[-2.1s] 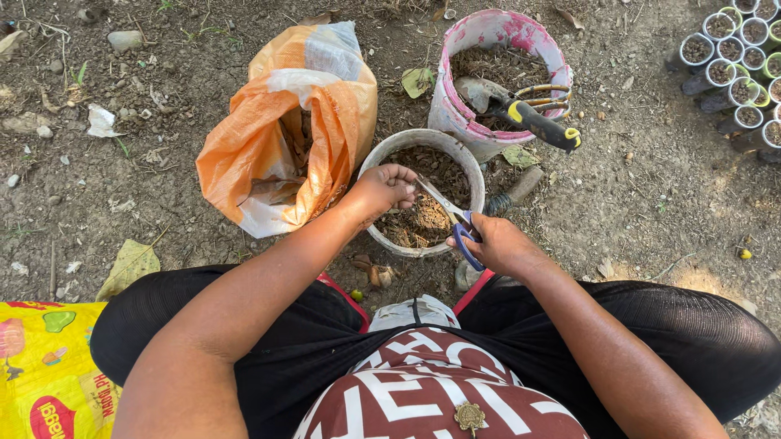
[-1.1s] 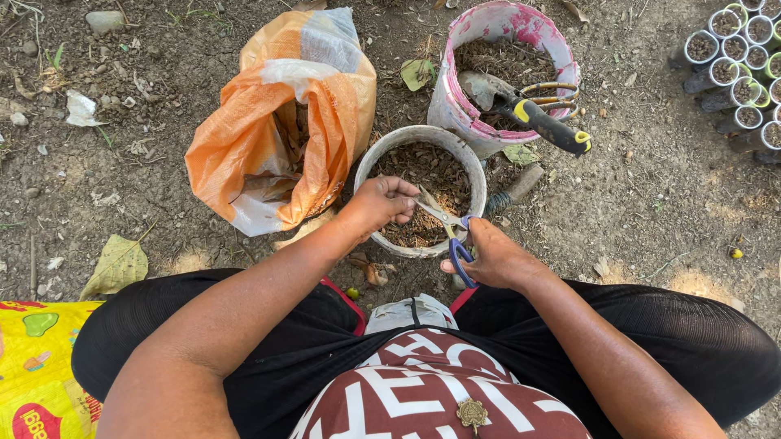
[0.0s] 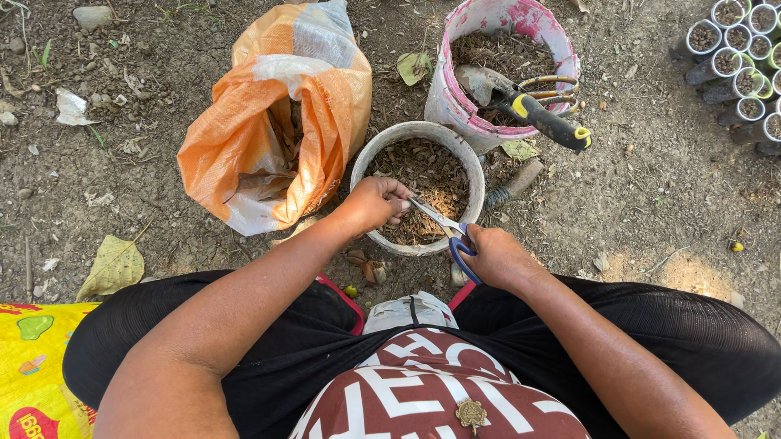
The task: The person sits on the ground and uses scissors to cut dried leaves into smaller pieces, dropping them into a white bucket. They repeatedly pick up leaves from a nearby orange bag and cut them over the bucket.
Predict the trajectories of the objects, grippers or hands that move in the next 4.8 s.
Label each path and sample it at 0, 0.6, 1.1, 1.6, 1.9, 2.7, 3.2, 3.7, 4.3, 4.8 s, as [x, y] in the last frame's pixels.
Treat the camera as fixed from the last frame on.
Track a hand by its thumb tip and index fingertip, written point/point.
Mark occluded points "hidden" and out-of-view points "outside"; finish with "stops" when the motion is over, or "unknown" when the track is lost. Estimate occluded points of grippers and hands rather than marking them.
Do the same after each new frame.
blue-handled scissors: [449, 228] [443, 223] [446, 226] [447, 221] [442, 223] [448, 223] [443, 226] [450, 223] [479, 189] [477, 197]
left hand: [407, 204]/[409, 198] [407, 198]/[411, 193] [406, 201]/[406, 197] [402, 193]/[405, 190] [405, 199]/[410, 192] [403, 192]/[396, 183] [409, 200]/[404, 190] [407, 199]/[398, 192] [449, 178]/[446, 148] [421, 183]/[425, 173]
right hand: [457, 250]/[471, 244] [435, 268]/[459, 238] [447, 251]/[467, 248] [439, 268]/[466, 237] [435, 268]/[456, 242] [441, 256]/[459, 249] [434, 268]/[454, 246] [441, 253]/[458, 249] [470, 220]/[479, 212] [473, 228]/[478, 223]

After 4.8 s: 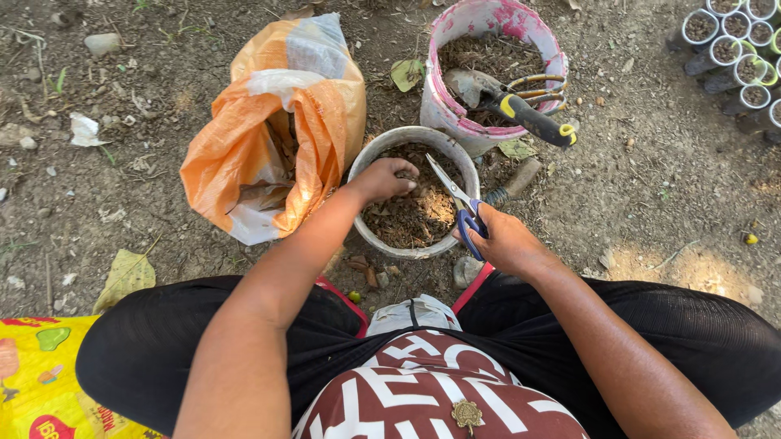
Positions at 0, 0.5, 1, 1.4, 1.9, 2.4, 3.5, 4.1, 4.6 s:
blue-handled scissors: [463, 199] [445, 213] [445, 216] [445, 219] [443, 217] [447, 213] [449, 210] stops
left hand: [412, 187]/[416, 177] [400, 187]/[412, 173] [409, 195]/[406, 174] [402, 186]/[406, 177] [408, 187]/[409, 180] [404, 190]/[405, 182] [405, 228]/[377, 169] [405, 237]/[379, 179] [424, 173]/[400, 139]
right hand: [460, 230]/[466, 225] [439, 264]/[468, 231] [443, 246]/[461, 239] [436, 265]/[464, 234] [435, 256]/[458, 241] [441, 239]/[460, 237] [446, 236]/[460, 236] stops

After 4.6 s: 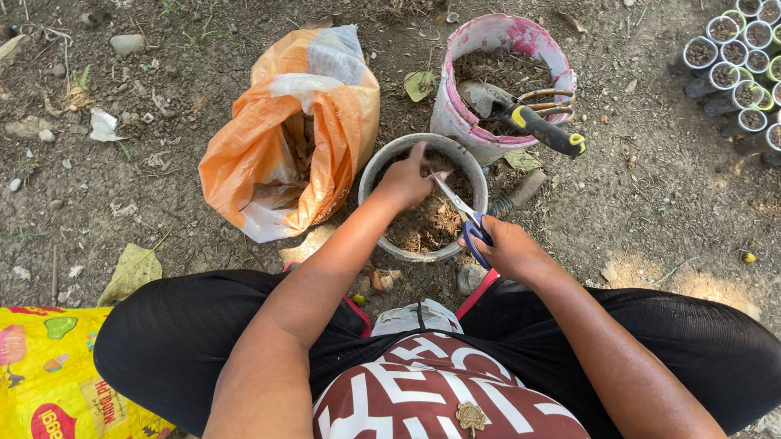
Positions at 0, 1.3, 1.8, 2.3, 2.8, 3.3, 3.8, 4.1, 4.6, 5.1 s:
small dried leaf piece: hidden hidden hidden [419, 180] [427, 179] [436, 181] [444, 181] [442, 179] [438, 181] [446, 183]
left hand: [441, 180]/[419, 147] [398, 247]/[385, 206] [406, 245]/[400, 226] [421, 197]/[425, 179] [427, 178]/[428, 173] [431, 183]/[436, 172] [439, 181]/[439, 176] [436, 178]/[435, 174] [432, 179]/[433, 171] [442, 184]/[441, 177]
right hand: [461, 239]/[473, 237] [468, 242]/[483, 238] [465, 243]/[481, 239] [477, 239]/[494, 233] [478, 244]/[495, 236] [462, 256]/[503, 222] [458, 252]/[489, 244] [457, 251]/[488, 250] [461, 247]/[484, 244] [455, 250]/[484, 239]

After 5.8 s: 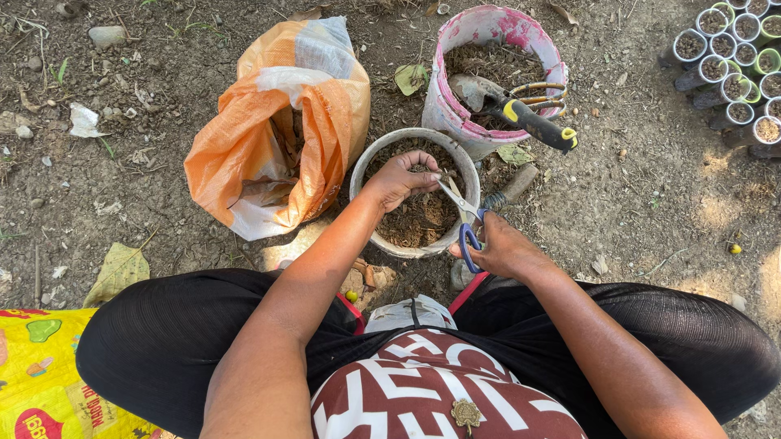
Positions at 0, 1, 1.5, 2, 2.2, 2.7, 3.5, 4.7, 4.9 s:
left hand: [436, 176]/[434, 170] [432, 211]/[445, 205] [429, 188]/[434, 190] [436, 181]/[445, 177] [441, 182]/[450, 177] [432, 179]/[439, 173] [435, 180]/[441, 178] stops
right hand: [448, 252]/[483, 230] [455, 237]/[479, 236] [460, 235]/[487, 227] [457, 246]/[496, 212] [454, 244]/[494, 214] [461, 235]/[488, 234] [463, 232]/[491, 234] [454, 245]/[491, 223] [457, 240]/[489, 232]

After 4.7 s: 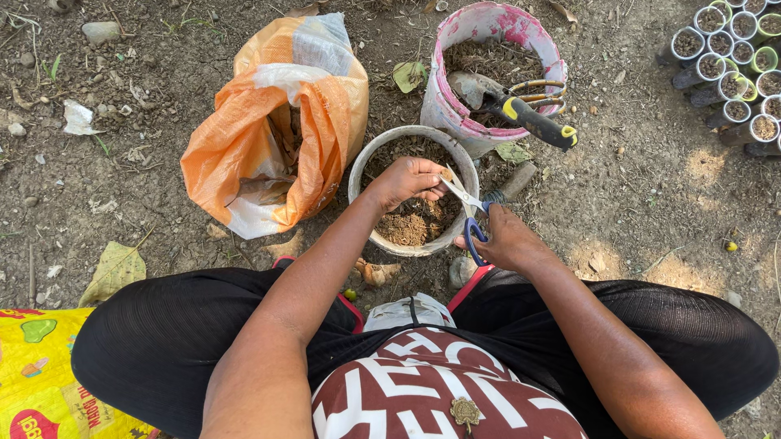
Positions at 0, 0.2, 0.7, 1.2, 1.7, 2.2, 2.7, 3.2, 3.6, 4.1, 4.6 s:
small dried leaf piece: hidden hidden hidden hidden hidden hidden hidden hidden [416, 167] [439, 174] [438, 174]
left hand: [438, 177]/[447, 176] [437, 176]/[446, 175] [433, 172]/[439, 172] [439, 177]/[449, 176] [436, 177]/[445, 177] [440, 179]/[448, 180] [440, 191]/[436, 180] [433, 196]/[435, 198] [421, 168]/[412, 171] [434, 172]/[439, 168] [437, 176]/[440, 171]
right hand: [453, 243]/[489, 221] [456, 238]/[488, 230] [454, 247]/[493, 214] [457, 238]/[495, 213] [458, 245]/[495, 219] [456, 243]/[493, 229] [464, 229]/[490, 224] [470, 228]/[489, 222] [473, 223]/[493, 219] [462, 248]/[499, 209] [458, 241]/[493, 227]

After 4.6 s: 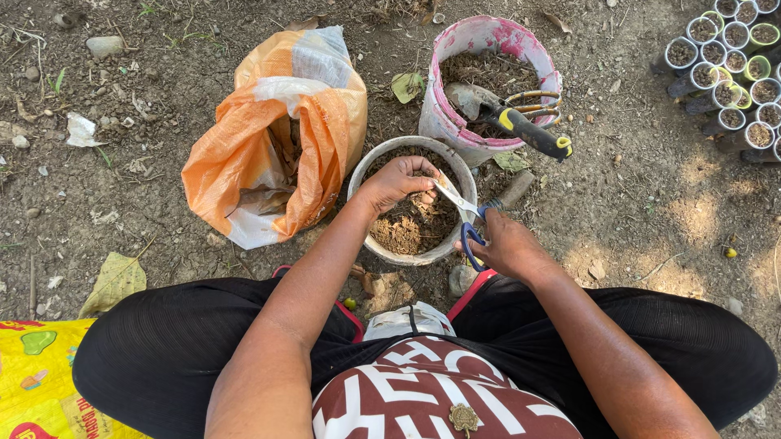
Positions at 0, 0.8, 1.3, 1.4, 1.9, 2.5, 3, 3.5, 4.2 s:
blue-handled scissors: [466, 209] [465, 209] [465, 215] [466, 215] [470, 209] [433, 190] [455, 165] [482, 151] [491, 160]
left hand: [434, 183]/[437, 177] [434, 179]/[439, 178] [419, 180]/[416, 161] [423, 186]/[417, 153] [410, 207]/[426, 210] [412, 191]/[419, 178] [420, 219]/[438, 196] [440, 166]/[431, 143] [453, 147]/[439, 131]
right hand: [456, 247]/[490, 233] [455, 245]/[488, 231] [458, 245]/[481, 234] [459, 245]/[482, 235] [475, 241]/[491, 230] [445, 216]/[459, 201] [455, 192]/[475, 185] [475, 173]/[501, 171] [483, 180]/[506, 184]

